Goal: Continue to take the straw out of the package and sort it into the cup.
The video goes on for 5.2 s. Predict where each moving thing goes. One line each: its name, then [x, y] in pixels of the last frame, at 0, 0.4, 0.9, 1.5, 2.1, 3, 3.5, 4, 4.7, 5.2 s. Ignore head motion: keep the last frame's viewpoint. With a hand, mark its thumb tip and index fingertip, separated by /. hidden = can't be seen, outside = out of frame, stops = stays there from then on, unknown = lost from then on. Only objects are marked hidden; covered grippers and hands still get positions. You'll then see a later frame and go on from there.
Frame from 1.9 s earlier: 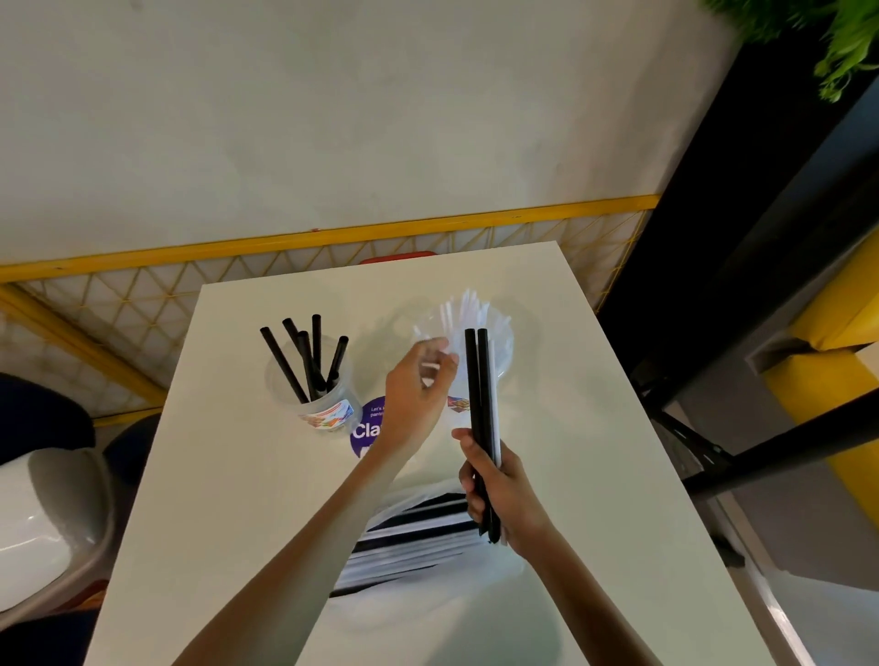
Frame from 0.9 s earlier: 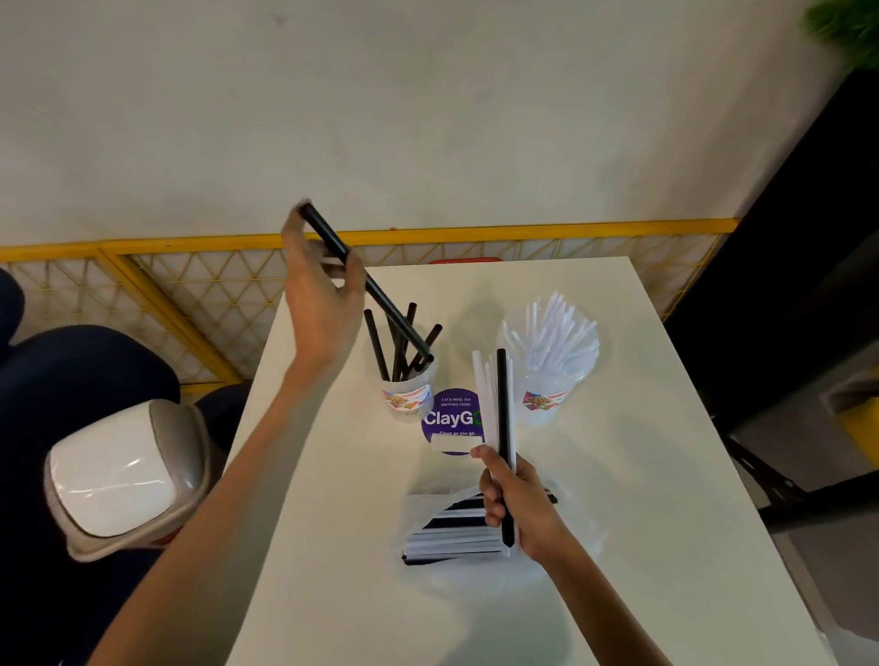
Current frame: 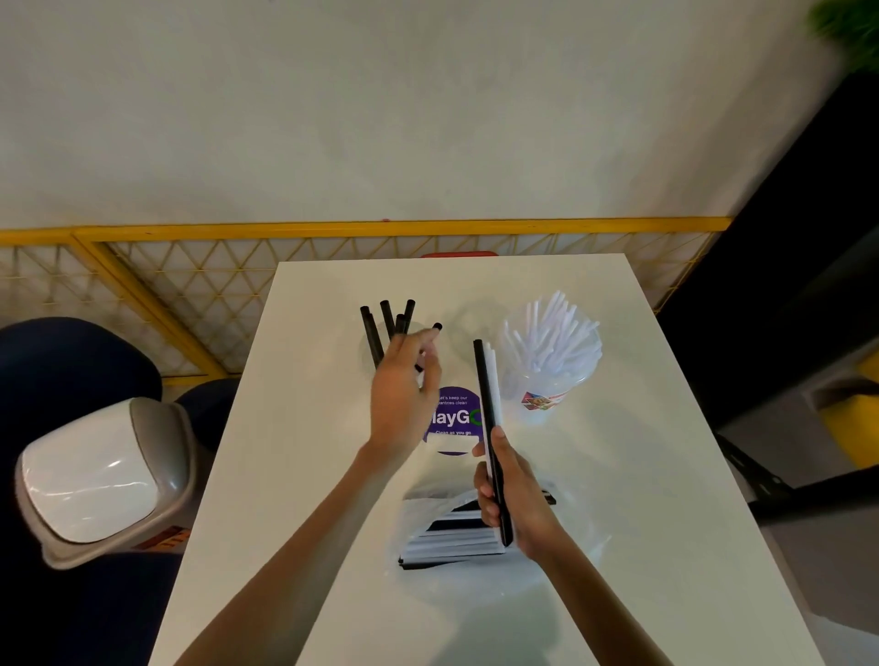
bunch of mostly white straws: [496, 433] [502, 439] [506, 447] [511, 433] [533, 407] [532, 266] [540, 318] hidden hidden hidden
black straw: [492, 442] [490, 449] [347, 256] hidden hidden hidden hidden hidden hidden hidden
left hand: [431, 348]/[436, 331] [488, 384]/[478, 401] [337, 232]/[253, 182] [392, 349]/[389, 320] [543, 361]/[546, 369] [534, 254]/[543, 258] [559, 312]/[543, 306] [555, 312]/[526, 289] [591, 314]/[554, 287] [561, 334]/[558, 319]
right hand: [493, 427]/[471, 456] [492, 437]/[477, 464] [495, 434]/[481, 457] [499, 427]/[486, 450] [519, 410]/[516, 439] [524, 381]/[602, 310] [528, 328]/[554, 301] [539, 306]/[556, 290] [574, 320]/[577, 289] [591, 362]/[579, 336]

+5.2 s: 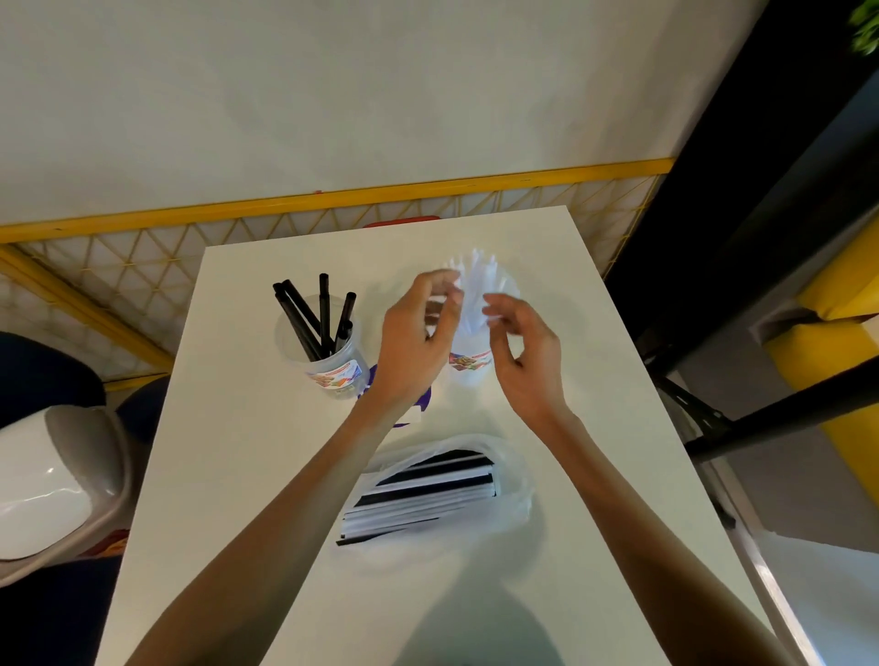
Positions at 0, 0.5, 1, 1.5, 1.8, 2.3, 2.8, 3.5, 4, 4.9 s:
bunch of black and white straws: hidden hidden [425, 485] [423, 489] [423, 486] [433, 424] [423, 432] [421, 435] [444, 429] [487, 417]
few white straws: hidden hidden hidden hidden hidden hidden hidden hidden [431, 419] [465, 415]
left hand: [458, 294]/[459, 278] [419, 496]/[427, 474] [431, 508]/[425, 475] [434, 507]/[428, 481] [445, 496]/[438, 482] [462, 391]/[458, 401] [437, 389]/[436, 381] [430, 382]/[407, 381] [447, 377]/[441, 390] [449, 360]/[463, 370]
right hand: [498, 320]/[486, 295] [467, 476]/[452, 468] [483, 465]/[464, 458] [499, 432]/[478, 427] [525, 409]/[504, 405] [437, 422]/[417, 422] [400, 449]/[409, 472] [397, 449]/[412, 455] [416, 453]/[427, 463] [479, 411]/[441, 430]

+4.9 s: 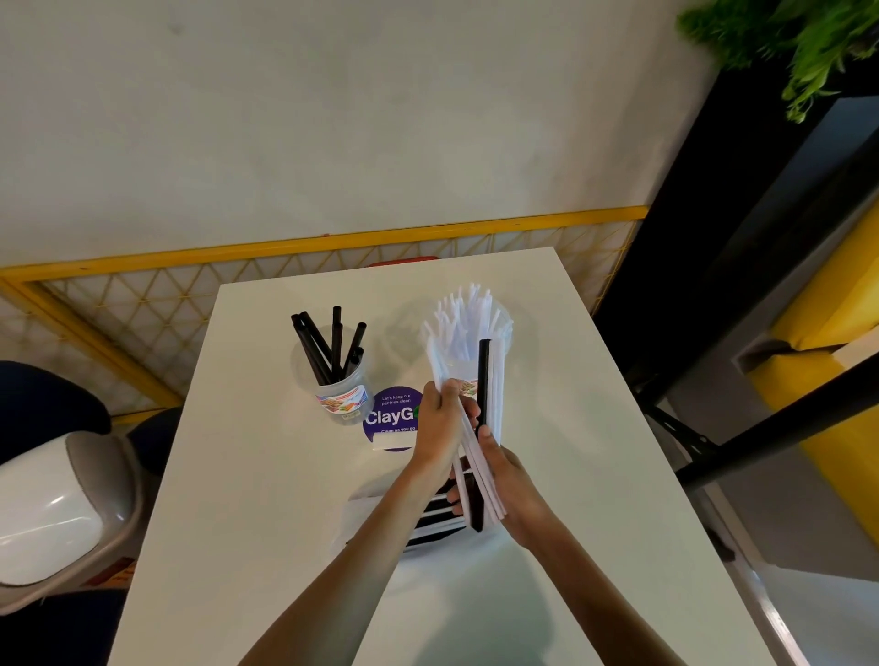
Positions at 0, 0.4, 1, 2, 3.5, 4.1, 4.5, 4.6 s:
bunch of black and white straws: [486, 433] [522, 419] [524, 408] [534, 411] [402, 427] [394, 428] [409, 427] [411, 428]
few white straws: [466, 433] [420, 307] [476, 317] hidden hidden hidden hidden hidden
black straw: hidden [512, 420] [516, 412] [526, 413] [315, 358] hidden hidden hidden
black straw: hidden hidden hidden hidden [390, 428] [378, 433] [281, 309] [252, 292]
left hand: [451, 381]/[463, 391] [407, 272]/[424, 275] [478, 296]/[470, 294] [506, 347]/[497, 331] [318, 356]/[317, 328] [367, 369]/[361, 356] [252, 268]/[204, 227] [232, 258]/[184, 215]
right hand: [479, 426]/[444, 445] [510, 413]/[500, 441] [516, 407]/[507, 432] [526, 408]/[510, 428] [389, 432]/[371, 430] [375, 432]/[353, 430] [387, 435]/[370, 433] [389, 434]/[371, 436]

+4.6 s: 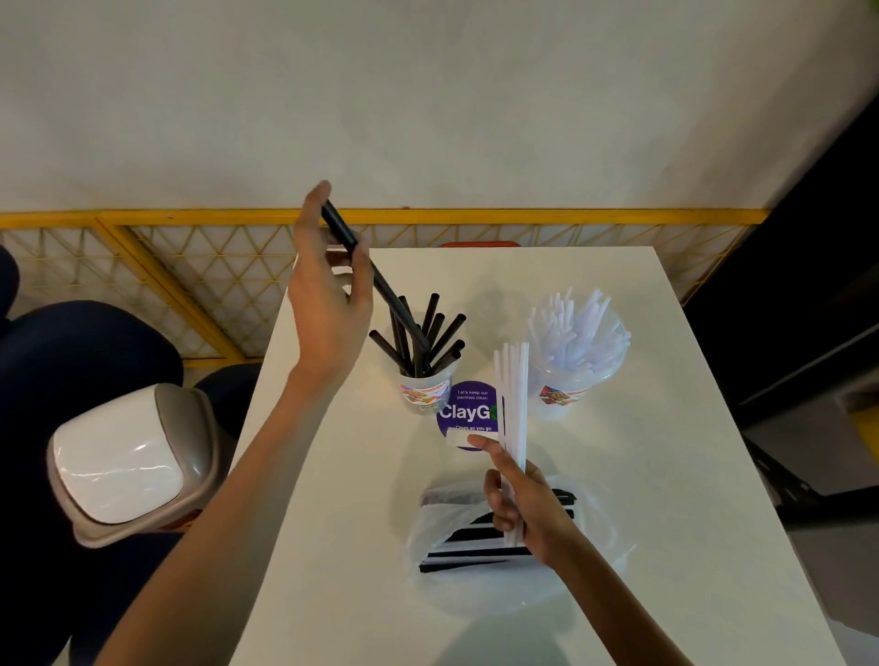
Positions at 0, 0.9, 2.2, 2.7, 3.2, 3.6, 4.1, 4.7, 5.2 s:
bunch of black and white straws: [514, 442] [511, 433] [580, 291] [586, 332] hidden hidden hidden hidden hidden
left hand: [362, 238]/[321, 186] [424, 340]/[415, 307] [593, 246]/[591, 293] [586, 310]/[579, 294] [604, 343]/[581, 309] [605, 343]/[574, 298] [527, 539]/[529, 515] [511, 541]/[504, 503] [506, 530]/[507, 521]
right hand: [489, 445]/[467, 443] [489, 439]/[466, 441] [630, 422]/[621, 409] [630, 423]/[621, 412] [645, 424]/[631, 415] [624, 447]/[609, 434] [568, 506]/[545, 506] [584, 507]/[570, 502] [617, 470]/[593, 457]

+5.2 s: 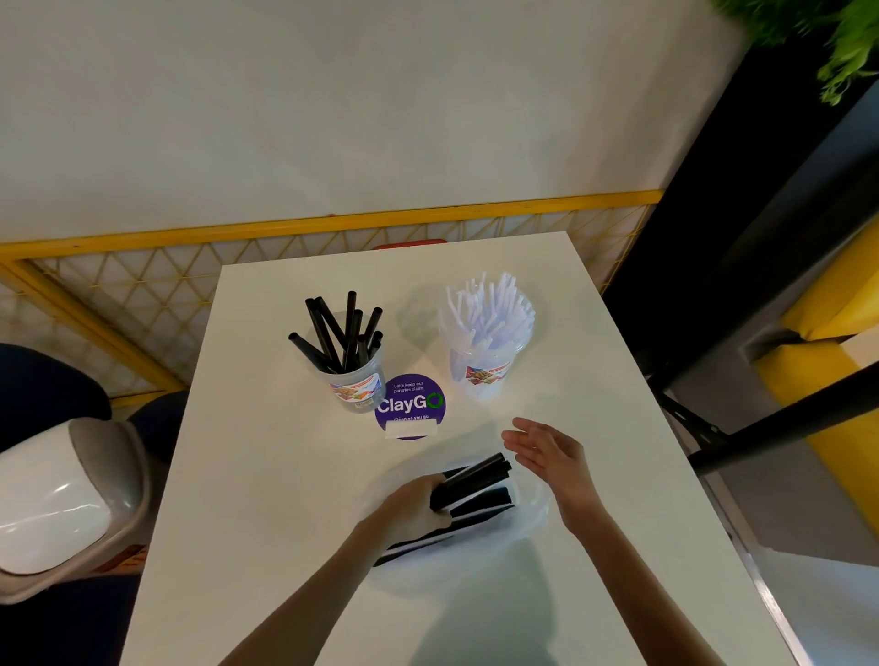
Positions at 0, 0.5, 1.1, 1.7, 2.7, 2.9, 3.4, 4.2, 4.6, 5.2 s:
thick bunch of black and white straws: [442, 496] [444, 500] [449, 493] [445, 499] [446, 440] [452, 449] [450, 446] [428, 425] [428, 413] [426, 417]
few black straws: hidden hidden hidden hidden [436, 445] [442, 457] [431, 458] [317, 357] [272, 287] [328, 342]
left hand: [444, 507]/[445, 499] [457, 511]/[451, 478] [450, 496]/[449, 461] [448, 508]/[448, 475] [473, 422]/[469, 428] [478, 408]/[473, 422] [434, 371]/[436, 389] [282, 304]/[306, 308] [249, 253]/[260, 244] [329, 335]/[319, 293]
right hand: [531, 432]/[510, 424] [528, 444]/[509, 435] [512, 454]/[495, 450] [528, 442]/[508, 439] [467, 427]/[445, 441] [420, 461]/[417, 449] [434, 437]/[415, 471] [402, 426]/[397, 441] [408, 419]/[398, 430] [405, 421]/[393, 431]

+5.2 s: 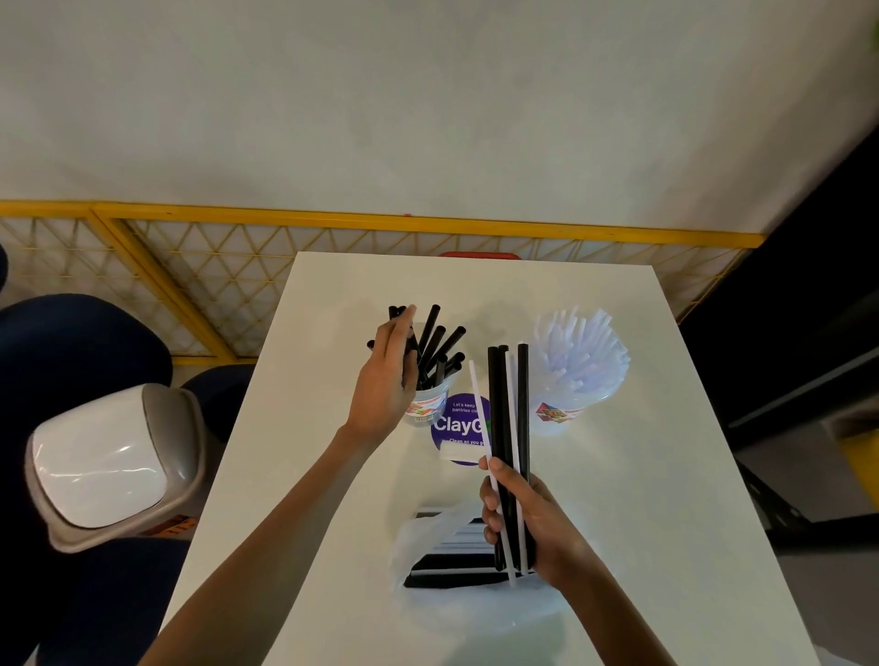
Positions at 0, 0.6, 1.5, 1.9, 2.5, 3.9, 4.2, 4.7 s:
thick bunch of black and white straws: [508, 460] [532, 456] [611, 477] [630, 481] [626, 473] [555, 468] [546, 460] [547, 459]
few black straws: hidden hidden hidden [620, 478] [597, 475] [419, 346] [421, 359] hidden
left hand: [411, 350]/[409, 306] [452, 336]/[452, 314] [581, 405]/[593, 387] [614, 392]/[608, 369] [585, 391]/[587, 407] [419, 329]/[410, 320] [421, 342]/[419, 309] [455, 353]/[432, 314]
right hand: [485, 460]/[470, 468] [512, 457]/[495, 465] [584, 496]/[579, 498] [616, 509]/[565, 480] [609, 458]/[572, 479] [530, 465]/[516, 468] [522, 460]/[507, 461] [523, 466]/[506, 463]

